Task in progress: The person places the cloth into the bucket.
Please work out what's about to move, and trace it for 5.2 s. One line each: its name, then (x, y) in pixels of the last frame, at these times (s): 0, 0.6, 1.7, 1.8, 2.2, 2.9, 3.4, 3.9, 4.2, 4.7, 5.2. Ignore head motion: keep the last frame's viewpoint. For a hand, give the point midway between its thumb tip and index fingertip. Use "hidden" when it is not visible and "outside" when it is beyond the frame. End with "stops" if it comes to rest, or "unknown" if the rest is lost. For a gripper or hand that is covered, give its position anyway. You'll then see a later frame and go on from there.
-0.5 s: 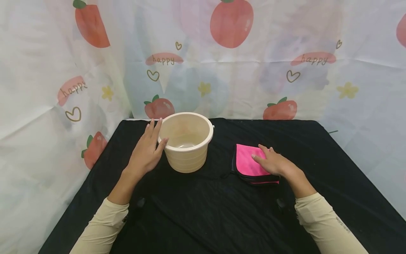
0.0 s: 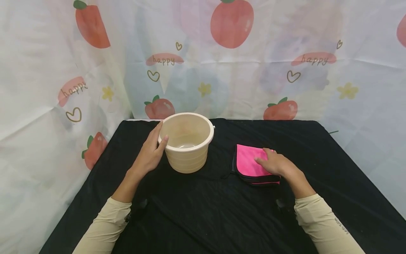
pink cloth with black trim: (256, 164) (256, 164) (253, 162) (253, 161) (254, 154) (260, 140) (257, 127) (250, 112) (238, 108) (218, 100) (203, 108)
right hand: (266, 154) (270, 157) (265, 150) (266, 149) (267, 143) (272, 128) (268, 115) (265, 102) (256, 98) (235, 90) (219, 97)

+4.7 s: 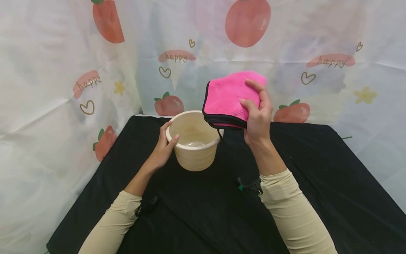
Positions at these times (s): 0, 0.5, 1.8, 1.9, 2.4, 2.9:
pink cloth with black trim: (233, 99) (216, 107) (200, 124) (200, 124) (198, 128) (192, 135)
right hand: (251, 90) (233, 96) (208, 116) (208, 117) (203, 121) (206, 120)

